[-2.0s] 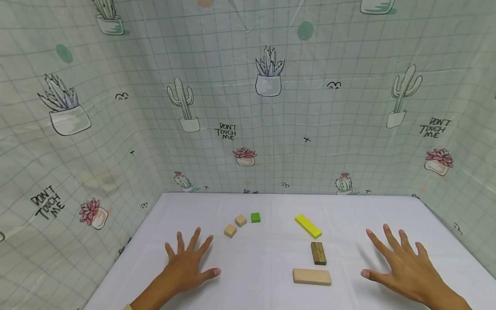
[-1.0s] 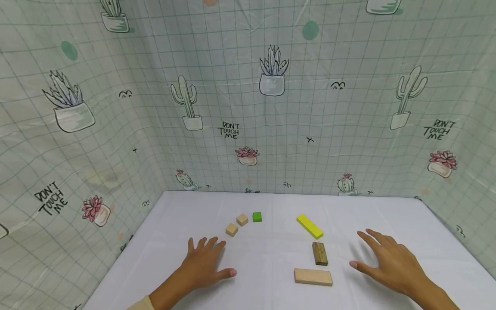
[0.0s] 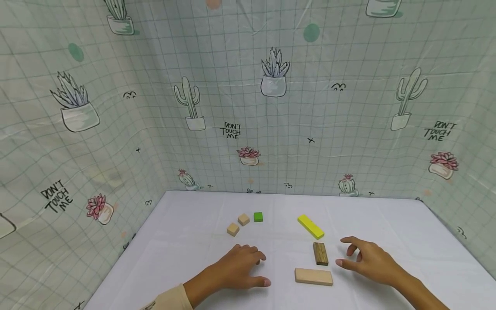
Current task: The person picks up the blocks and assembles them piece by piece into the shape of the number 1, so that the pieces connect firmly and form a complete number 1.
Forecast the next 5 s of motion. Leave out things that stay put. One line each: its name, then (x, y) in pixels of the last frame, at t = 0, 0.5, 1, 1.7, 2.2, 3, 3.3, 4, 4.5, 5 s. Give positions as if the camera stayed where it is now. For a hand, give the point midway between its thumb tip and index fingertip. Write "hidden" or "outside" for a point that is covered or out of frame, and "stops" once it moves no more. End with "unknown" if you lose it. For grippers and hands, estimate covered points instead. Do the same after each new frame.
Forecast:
light wooden rectangular block: (314, 276) (314, 276) (314, 276) (314, 276) (314, 278) (309, 278) (307, 279) (298, 279) (293, 279) (292, 280)
left hand: (269, 269) (285, 274) (295, 275) (302, 278) (299, 277) (295, 278) (292, 277) (283, 279) (279, 280) (277, 281)
right hand: (338, 250) (332, 251) (328, 251) (324, 253) stops

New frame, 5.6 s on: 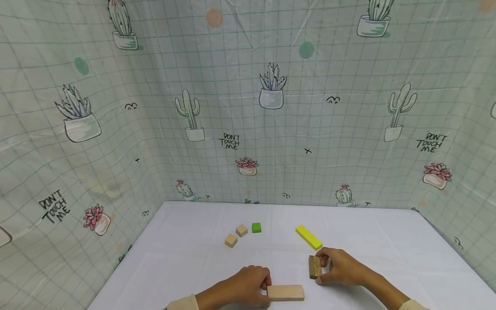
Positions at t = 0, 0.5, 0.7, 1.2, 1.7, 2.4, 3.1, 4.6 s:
dark brown wooden block: (315, 267) (311, 268) (311, 268) (311, 268) (309, 268) (302, 267) (296, 268) (283, 272)
right hand: (317, 267) (313, 268) (313, 268) (312, 269) (311, 269) (304, 266) (298, 267) (284, 270)

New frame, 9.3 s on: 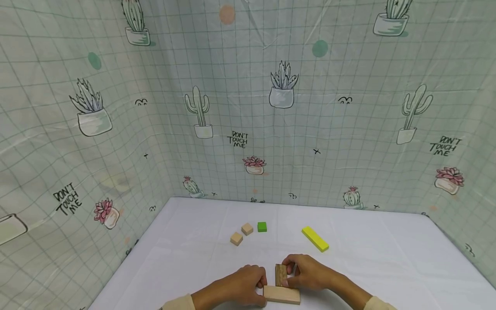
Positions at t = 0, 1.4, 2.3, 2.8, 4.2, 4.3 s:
right hand: (284, 273) (304, 250) (321, 241) (319, 244) (318, 238) (318, 238)

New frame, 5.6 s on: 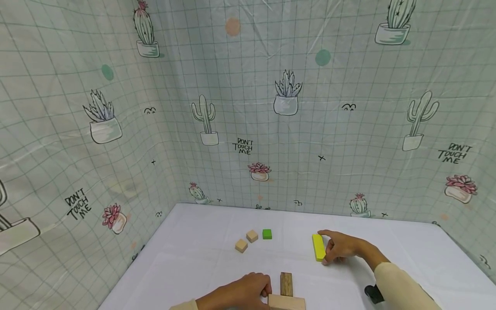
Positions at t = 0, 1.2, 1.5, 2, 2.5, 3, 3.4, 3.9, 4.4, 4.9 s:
yellow rectangular block: (319, 247) (319, 247) (319, 247) (319, 247) (319, 247) (319, 248) (318, 249) (315, 251) (311, 252) (309, 253)
right hand: (321, 246) (322, 245) (322, 246) (322, 246) (322, 246) (322, 247) (320, 248) (318, 249) (313, 250) (311, 251)

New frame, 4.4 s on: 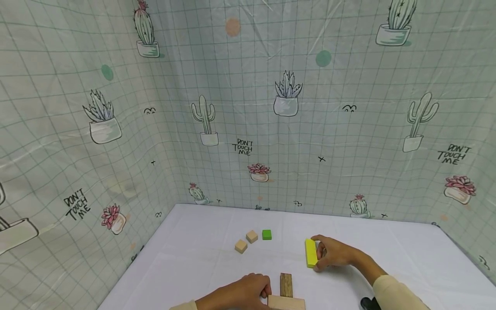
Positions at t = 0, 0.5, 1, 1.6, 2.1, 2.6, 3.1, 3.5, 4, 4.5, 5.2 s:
yellow rectangular block: (311, 253) (308, 254) (303, 254) (297, 255) (296, 256) (295, 257) (291, 257) (291, 256) (288, 257) stops
right hand: (313, 251) (310, 252) (305, 252) (299, 253) (299, 255) (297, 255) (293, 255) (292, 254) stops

